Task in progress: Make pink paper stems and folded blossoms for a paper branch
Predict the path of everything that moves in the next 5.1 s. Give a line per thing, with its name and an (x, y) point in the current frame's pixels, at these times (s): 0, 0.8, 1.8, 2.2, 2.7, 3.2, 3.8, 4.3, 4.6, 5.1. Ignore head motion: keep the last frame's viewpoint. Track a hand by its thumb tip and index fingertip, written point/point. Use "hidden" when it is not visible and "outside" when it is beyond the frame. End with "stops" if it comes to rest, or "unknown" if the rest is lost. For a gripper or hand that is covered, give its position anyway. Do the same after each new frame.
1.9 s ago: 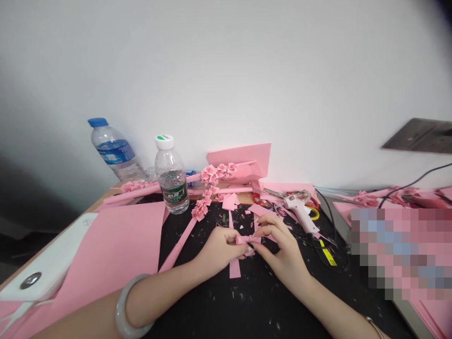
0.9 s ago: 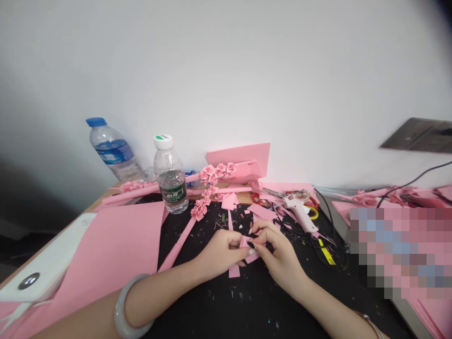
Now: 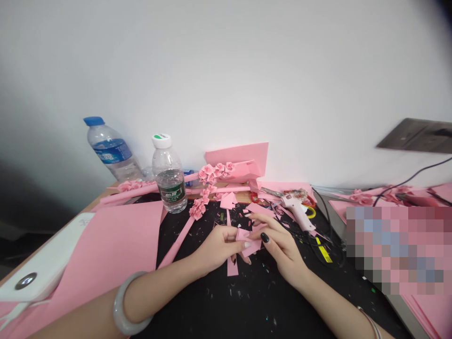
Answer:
small folded pink paper square: (249, 243) (248, 238) (246, 232) (248, 235) (249, 235) (248, 234) (246, 238) (246, 240) (244, 235) (245, 237)
left hand: (254, 244)/(255, 246) (245, 239)/(252, 239) (242, 235)/(250, 232) (247, 239)/(246, 245) (243, 226)/(252, 242) (243, 227)/(249, 243) (247, 238)/(250, 242) (245, 241)/(250, 236) (243, 236)/(244, 235) (247, 237)/(241, 235)
right hand: (264, 235)/(253, 239) (258, 235)/(262, 234) (258, 236)/(260, 232) (255, 235)/(253, 239) (255, 233)/(253, 233) (255, 233)/(251, 231) (250, 239)/(252, 241) (249, 237)/(256, 244) (251, 234)/(252, 240) (250, 232)/(255, 240)

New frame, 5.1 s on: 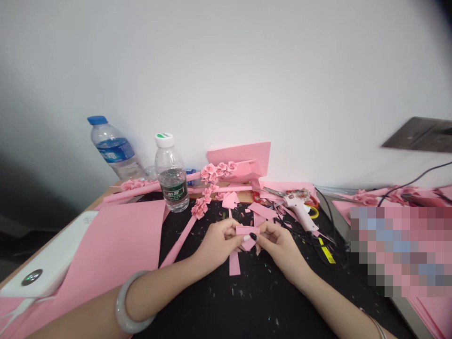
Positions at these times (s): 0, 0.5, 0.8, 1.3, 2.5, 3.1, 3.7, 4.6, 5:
small folded pink paper square: (247, 236) (247, 237) (251, 239) (255, 245) (248, 235) (245, 234) (246, 232) (248, 238) (249, 242)
left hand: (249, 237)/(243, 234) (250, 251)/(245, 235) (255, 257)/(250, 234) (253, 261)/(253, 225) (254, 244)/(257, 241) (251, 235)/(252, 237) (252, 237)/(257, 230) (255, 246)/(259, 245) (251, 234)/(259, 240)
right hand: (252, 232)/(257, 240) (248, 239)/(253, 241) (249, 238)/(256, 245) (249, 249)/(250, 246) (252, 236)/(255, 234) (255, 235)/(259, 229) (258, 235)/(262, 230) (258, 235)/(256, 237) (259, 236)/(256, 241)

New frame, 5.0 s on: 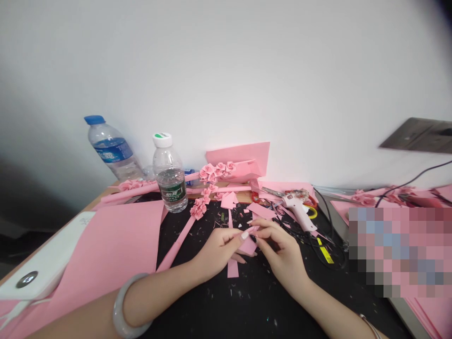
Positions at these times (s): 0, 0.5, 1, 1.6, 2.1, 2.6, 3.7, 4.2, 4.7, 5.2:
small folded pink paper square: (247, 242) (242, 238) (241, 234) (245, 246) (247, 239) (249, 240) (250, 250) (246, 245) (251, 247) (251, 248)
left hand: (250, 235)/(257, 240) (242, 224)/(248, 233) (249, 235)/(252, 231) (256, 254)/(251, 252) (256, 247)/(252, 247) (251, 247)/(256, 249) (253, 260)/(258, 269) (257, 248)/(255, 258) (258, 250)/(257, 261) (254, 251)/(246, 255)
right hand: (258, 236)/(254, 241) (258, 243)/(243, 231) (261, 241)/(247, 227) (251, 241)/(262, 254) (264, 233)/(259, 232) (256, 241)/(245, 232) (253, 248)/(245, 252) (259, 254)/(242, 237) (253, 239)/(263, 249) (251, 240)/(268, 252)

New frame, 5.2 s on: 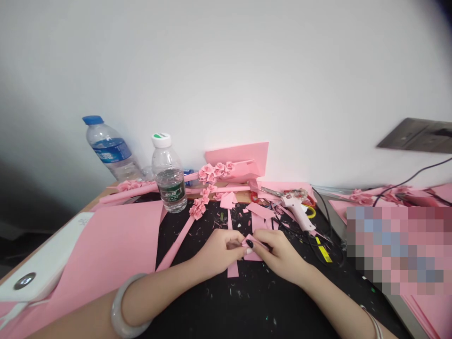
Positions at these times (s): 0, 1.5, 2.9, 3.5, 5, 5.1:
small folded pink paper square: (250, 248) (245, 239) (247, 243) (247, 247) (248, 251) (248, 252)
left hand: (254, 250)/(245, 254) (252, 242)/(249, 249) (254, 250)/(254, 255) (256, 253)/(256, 261) (256, 257)/(252, 265) (255, 258)/(249, 265)
right hand: (250, 240)/(267, 251) (261, 232)/(254, 234) (260, 234)/(254, 241) (254, 237)/(251, 244) (256, 241)/(254, 250) (257, 242)/(254, 252)

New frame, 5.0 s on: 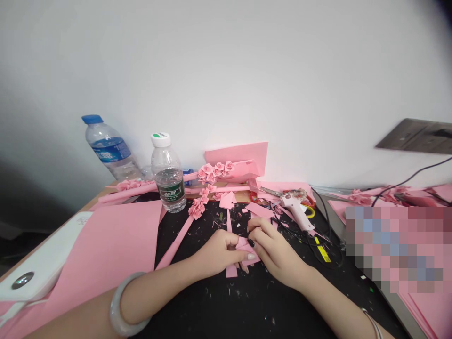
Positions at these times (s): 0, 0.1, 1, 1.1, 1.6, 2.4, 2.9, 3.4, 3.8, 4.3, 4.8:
small folded pink paper square: (247, 250) (247, 251) (245, 244) (244, 244) (243, 242) (247, 243) (246, 246) (247, 247) (249, 251) (244, 241) (252, 245)
left hand: (255, 257)/(250, 265) (254, 257)/(247, 265) (254, 248)/(250, 257) (253, 248)/(251, 256) (252, 246)/(250, 257) (254, 245)/(249, 256) (252, 251)/(253, 259) (254, 251)/(249, 262) (254, 253)/(250, 263) (247, 241)/(234, 253) (248, 268)/(247, 264)
right hand: (255, 241)/(253, 249) (256, 242)/(253, 251) (253, 236)/(247, 240) (250, 239)/(245, 240) (253, 241)/(246, 245) (254, 232)/(257, 239) (247, 239)/(257, 251) (249, 238)/(263, 254) (247, 242)/(260, 259) (258, 235)/(263, 247) (249, 249)/(259, 259)

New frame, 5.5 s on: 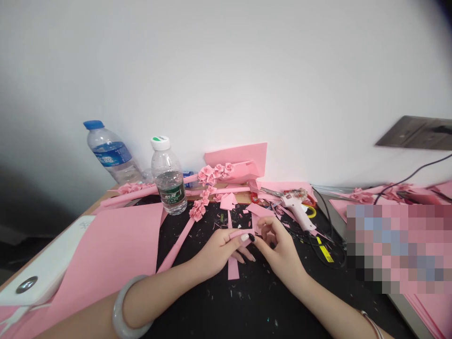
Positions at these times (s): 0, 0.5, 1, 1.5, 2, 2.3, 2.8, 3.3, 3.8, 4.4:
small folded pink paper square: (242, 236) (243, 241) (239, 239) (241, 240) (246, 248) (248, 250) (248, 253) (244, 245) (249, 250) (249, 252)
left hand: (251, 236)/(258, 236) (246, 232)/(256, 245) (243, 226)/(251, 236) (252, 238)/(257, 247) (258, 254)/(255, 263) (254, 254)/(254, 264) (257, 256)/(255, 271) (256, 246)/(254, 257) (256, 254)/(257, 262) (256, 255)/(256, 265)
right hand: (254, 235)/(255, 230) (256, 239)/(246, 233) (256, 252)/(238, 228) (264, 241)/(246, 233) (250, 241)/(260, 259) (251, 239)/(247, 239) (248, 245)/(245, 250) (255, 252)/(240, 238) (256, 238)/(256, 239) (254, 235)/(266, 249)

